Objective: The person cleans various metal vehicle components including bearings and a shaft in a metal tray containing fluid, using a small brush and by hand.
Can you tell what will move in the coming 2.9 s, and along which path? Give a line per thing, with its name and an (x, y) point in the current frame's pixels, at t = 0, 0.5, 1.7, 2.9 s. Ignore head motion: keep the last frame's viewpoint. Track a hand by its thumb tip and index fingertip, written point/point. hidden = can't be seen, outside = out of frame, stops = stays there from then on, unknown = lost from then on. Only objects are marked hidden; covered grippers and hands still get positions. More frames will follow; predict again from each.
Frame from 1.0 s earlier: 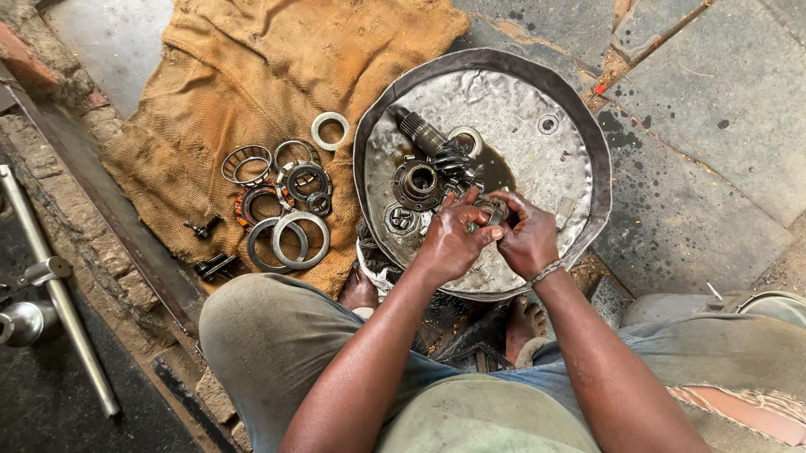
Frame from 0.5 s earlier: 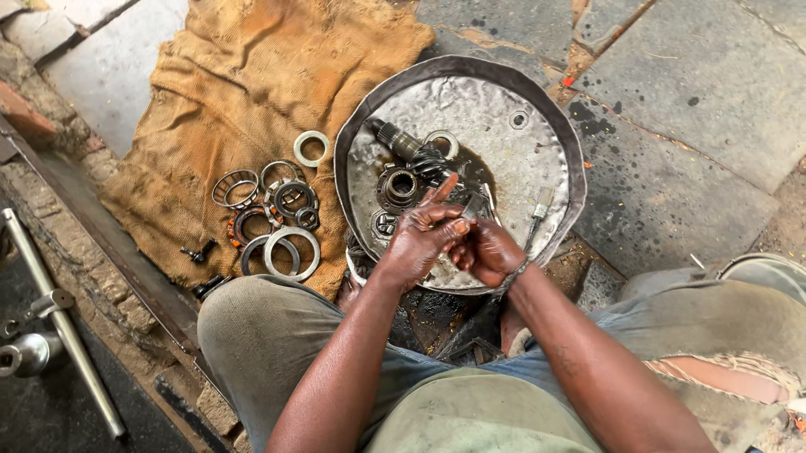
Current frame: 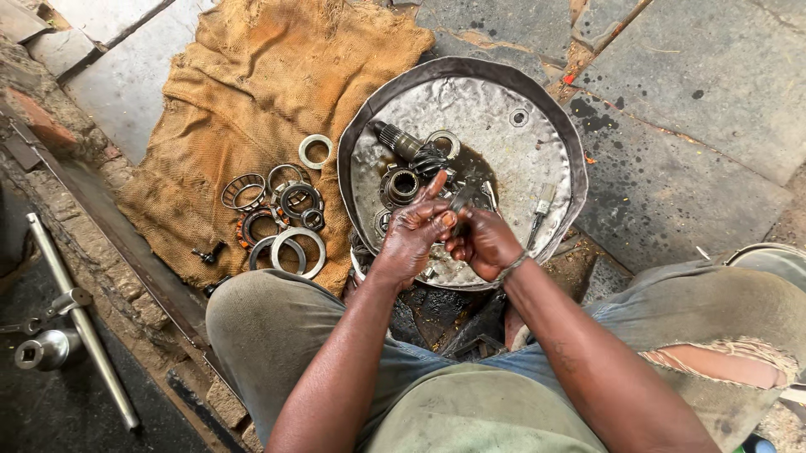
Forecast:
small dark metal part: (453, 211) (419, 192) (415, 233) (446, 224)
oily grey cleaning rag: (465, 208) (457, 211) hidden (459, 224)
left hand: (451, 216)/(459, 207) (422, 200)/(423, 201) (413, 220)/(406, 220) (440, 201)/(451, 212)
right hand: (459, 205)/(447, 217) (464, 203)/(457, 205) (467, 238)/(462, 213) (449, 241)/(450, 222)

